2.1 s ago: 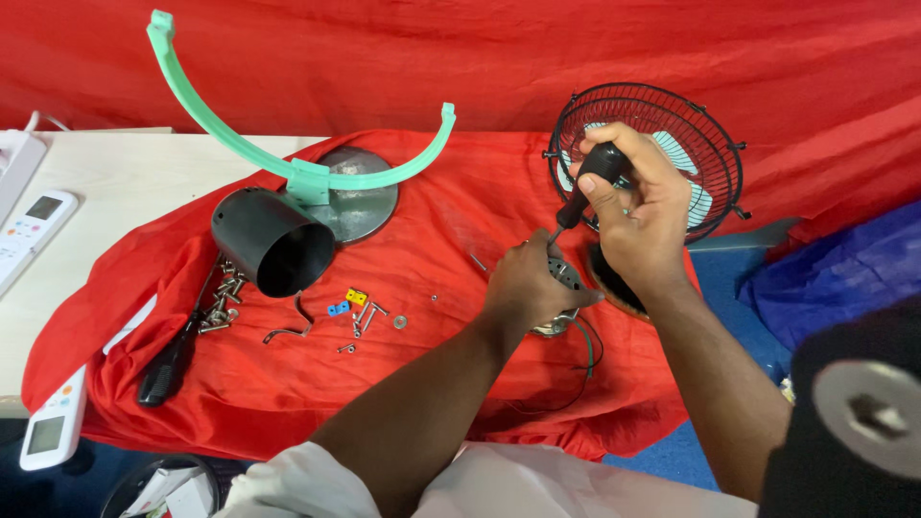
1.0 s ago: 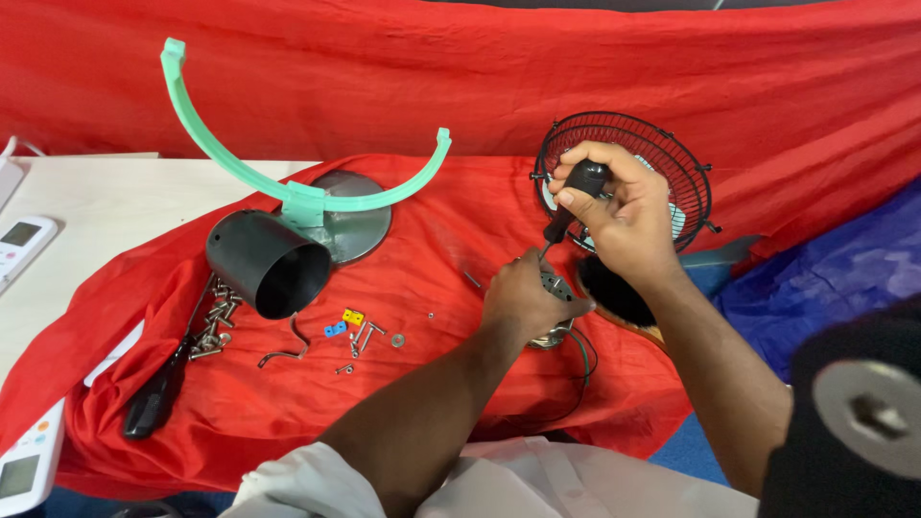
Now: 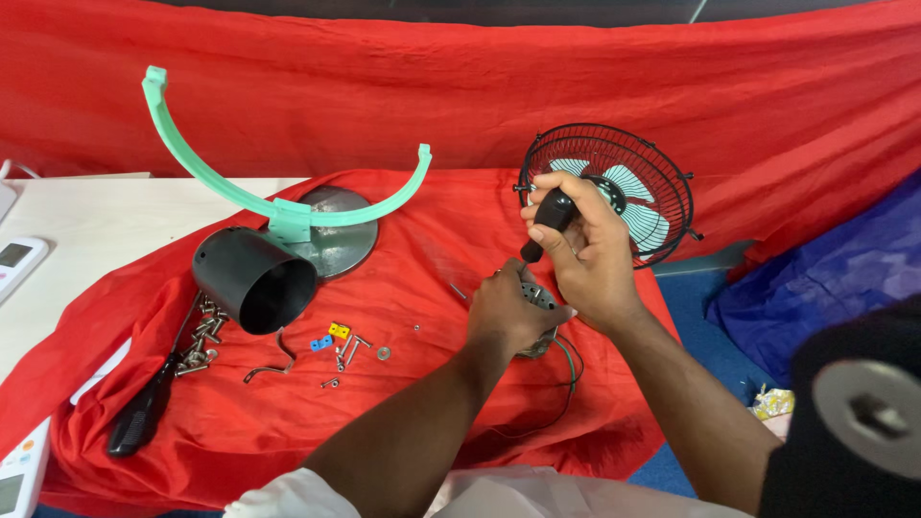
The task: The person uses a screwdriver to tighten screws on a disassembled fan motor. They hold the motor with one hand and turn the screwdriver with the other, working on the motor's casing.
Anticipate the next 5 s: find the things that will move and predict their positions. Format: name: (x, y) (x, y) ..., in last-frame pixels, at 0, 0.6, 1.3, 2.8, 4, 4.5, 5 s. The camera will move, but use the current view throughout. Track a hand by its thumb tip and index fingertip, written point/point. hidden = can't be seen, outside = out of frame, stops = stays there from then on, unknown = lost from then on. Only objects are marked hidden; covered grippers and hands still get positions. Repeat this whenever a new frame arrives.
black-handled screwdriver: (544, 230) (549, 222) (553, 235) (556, 236) (530, 217) (548, 211) (527, 222)
right hand: (529, 230)/(538, 180) (542, 211)/(541, 173) (544, 211)/(544, 197) (543, 218)/(556, 188) (530, 215)/(519, 164) (533, 198)/(556, 153) (521, 226)/(504, 177)

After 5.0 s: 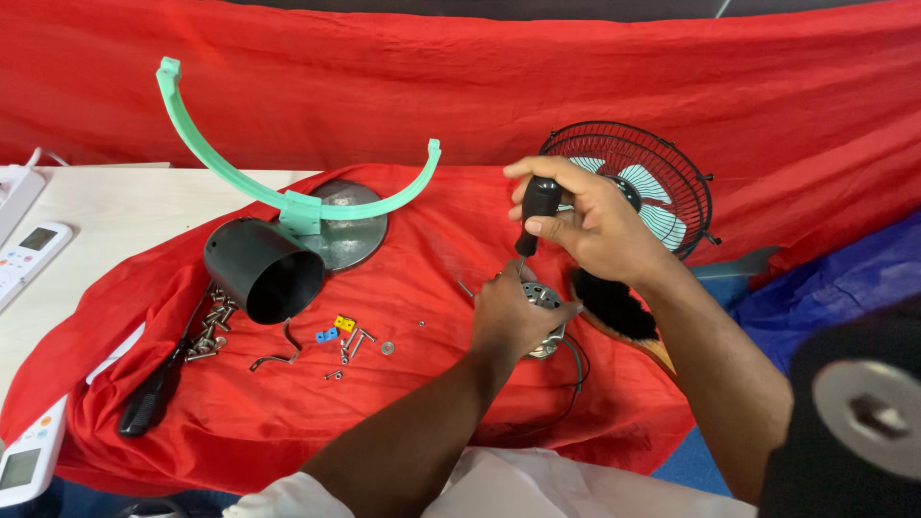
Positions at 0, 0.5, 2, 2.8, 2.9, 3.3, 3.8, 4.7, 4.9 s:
black-handled screwdriver: (534, 222) (541, 230) (556, 228) (562, 228) (558, 231) (551, 226) (552, 230) (555, 228) (550, 220)
right hand: (528, 226)/(512, 176) (515, 213)/(540, 169) (534, 220)/(557, 176) (554, 233)/(559, 188) (545, 237)/(558, 189) (556, 219)/(542, 173) (537, 215)/(551, 182) (541, 197)/(551, 178) (560, 203)/(550, 169)

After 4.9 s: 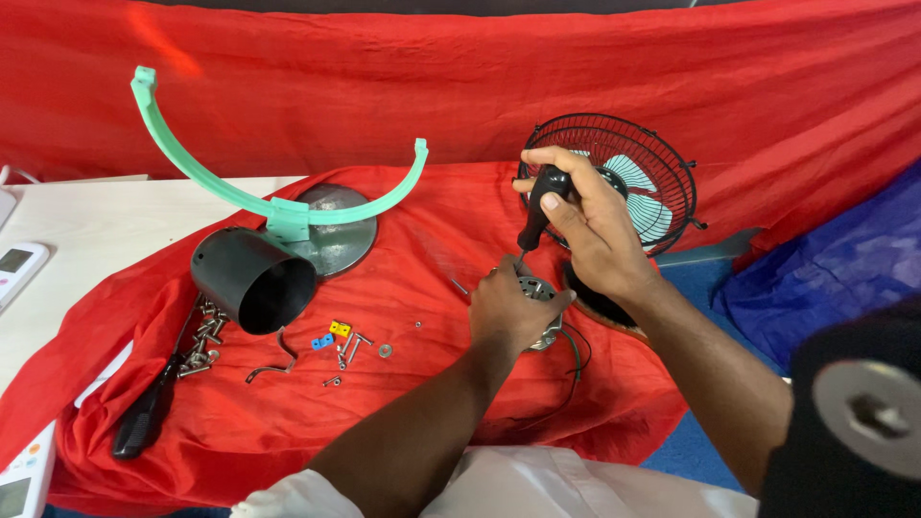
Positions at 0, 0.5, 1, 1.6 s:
black-handled screwdriver: (538, 214) (556, 221) (537, 223) (607, 211)
left hand: (571, 299)/(524, 283) (571, 300)/(524, 283) (568, 303)/(525, 283) (565, 332)/(524, 281)
right hand: (548, 196)/(536, 163) (549, 199)/(567, 164) (514, 214)/(535, 169) (604, 184)/(637, 138)

